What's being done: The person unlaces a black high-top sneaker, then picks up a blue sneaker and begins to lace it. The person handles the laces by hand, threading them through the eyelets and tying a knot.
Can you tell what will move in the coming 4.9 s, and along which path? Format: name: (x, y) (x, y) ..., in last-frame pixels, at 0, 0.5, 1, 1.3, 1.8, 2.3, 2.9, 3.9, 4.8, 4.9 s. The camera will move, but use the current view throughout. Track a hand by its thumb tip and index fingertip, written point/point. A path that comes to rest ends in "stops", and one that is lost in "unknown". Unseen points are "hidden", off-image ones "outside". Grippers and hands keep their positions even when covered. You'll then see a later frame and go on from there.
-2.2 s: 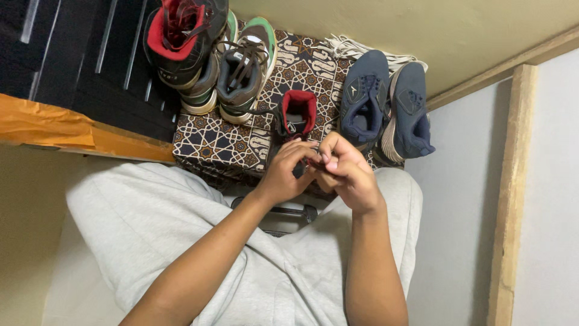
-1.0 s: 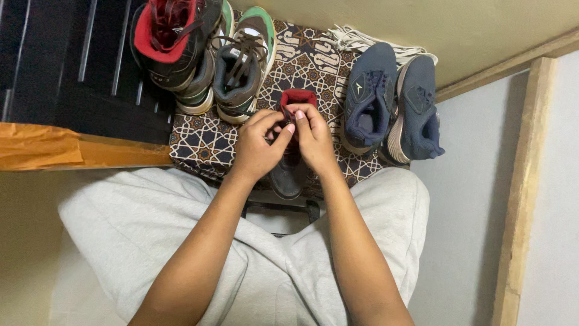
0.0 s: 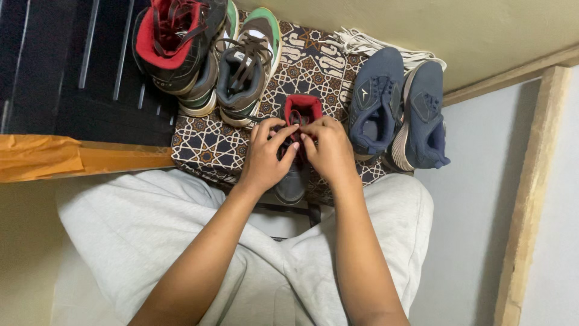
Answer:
black high-top sneaker with red lining: (295, 147) (297, 146) (297, 146) (298, 147) (292, 158) (308, 134) (298, 126) (268, 64) (242, 41) (241, 42)
left hand: (295, 146)/(296, 127) (298, 158)/(269, 137) (314, 167)/(283, 138) (301, 161)/(284, 140) (285, 173)/(293, 149) (308, 169)/(264, 146) (314, 157)/(300, 134) (257, 91)/(263, 61) (221, 81)/(215, 55) (213, 80)/(209, 55)
right hand: (305, 136)/(303, 129) (334, 142)/(320, 113) (317, 148)/(314, 139) (304, 166)/(307, 150) (305, 192)/(317, 139) (326, 158)/(347, 135) (300, 172)/(328, 141) (273, 122)/(287, 90) (237, 78)/(254, 60) (239, 79)/(253, 57)

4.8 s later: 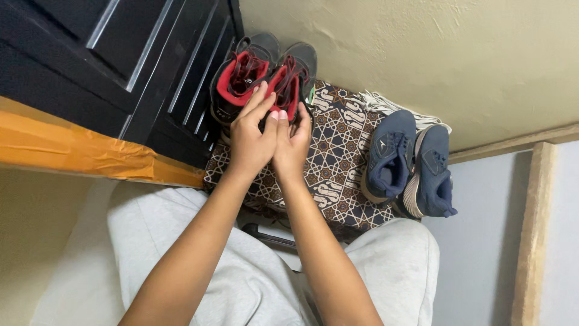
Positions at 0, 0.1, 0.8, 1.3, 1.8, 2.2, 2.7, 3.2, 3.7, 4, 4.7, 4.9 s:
blue sneaker: (391, 154) (391, 154) (391, 154) (393, 150) (387, 149) (385, 151) (345, 160) (308, 214) (338, 205) (330, 178) (318, 169) (318, 168)
left hand: (273, 114)/(273, 94) (267, 112)/(268, 92) (312, 152)/(310, 124) (364, 160)/(357, 137) (379, 171)/(370, 144) (369, 166)/(362, 145) (318, 161)/(327, 140) (302, 209)/(324, 205) (331, 183)/(326, 158) (319, 191)/(311, 176) (304, 181)/(299, 167) (304, 180)/(298, 166)
right hand: (284, 113)/(297, 102) (285, 115)/(297, 100) (322, 152)/(328, 135) (398, 170)/(412, 158) (388, 171)/(406, 161) (389, 177)/(401, 164) (366, 175)/(367, 165) (324, 226)/(318, 198) (359, 203)/(359, 201) (344, 187)/(342, 191) (325, 180)/(335, 171) (324, 178)/(332, 173)

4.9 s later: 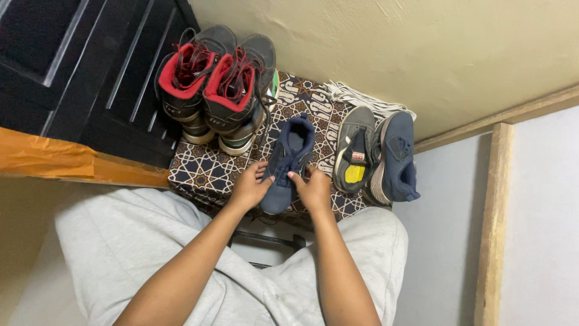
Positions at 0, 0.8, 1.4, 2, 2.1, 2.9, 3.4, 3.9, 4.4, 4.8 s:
white shoelace: hidden hidden hidden (333, 104) (336, 102) (316, 182) (269, 215) (287, 214) (289, 205) (289, 202)
left hand: (273, 178)/(267, 163) (325, 161)/(327, 146) (327, 119)/(326, 121) (326, 98)/(317, 96) (329, 98)/(322, 95) (261, 178)/(265, 172) (258, 192)/(259, 184) (275, 204)/(274, 199) (274, 190)/(275, 182) (278, 191)/(281, 183)
right hand: (290, 174)/(300, 169) (341, 152)/(344, 147) (354, 151)/(350, 145) (352, 151)/(345, 145) (352, 151)/(343, 145) (282, 198)/(276, 191) (259, 231)/(260, 213) (279, 208)/(280, 207) (291, 199)/(293, 197) (291, 199)/(292, 197)

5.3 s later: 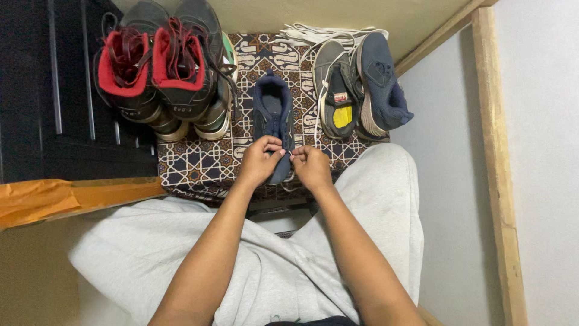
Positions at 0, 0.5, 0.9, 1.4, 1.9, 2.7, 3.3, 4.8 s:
white shoelace: (291, 159) (289, 158) (287, 156) (285, 154) (287, 153) (284, 148) (294, 150) (295, 166)
right hand: (292, 157)/(293, 154) (289, 157)/(291, 156) (289, 155)/(290, 155) (287, 152)/(289, 153) (287, 153)/(294, 147) (286, 147)/(292, 144) (296, 115)/(297, 116) (295, 179)/(301, 174)

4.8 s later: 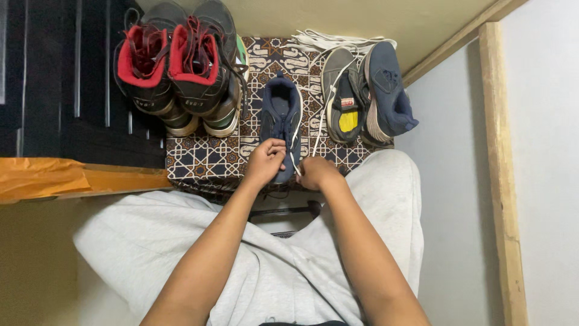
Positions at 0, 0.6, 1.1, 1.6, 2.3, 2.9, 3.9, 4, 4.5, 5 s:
white shoelace: (298, 167) (295, 153) (284, 159) (275, 166) (305, 148) (288, 156) (302, 139) (302, 143) (293, 149) (289, 148)
left hand: (284, 151)/(286, 143) (284, 174)/(291, 157) (289, 166)/(271, 146) (254, 151)/(248, 138) (268, 166)/(266, 148) (242, 164)/(248, 163) (281, 154)/(276, 151) (282, 152)/(276, 150) (279, 149)/(276, 151) (278, 150)/(275, 150)
right hand: (298, 179)/(303, 175) (286, 157)/(285, 144) (288, 160)/(281, 147) (278, 189)/(283, 196) (348, 115)/(331, 115) (317, 140)/(327, 137) (312, 134)/(308, 132) (305, 142)/(304, 140) (296, 149)/(296, 146) (290, 151)/(293, 147)

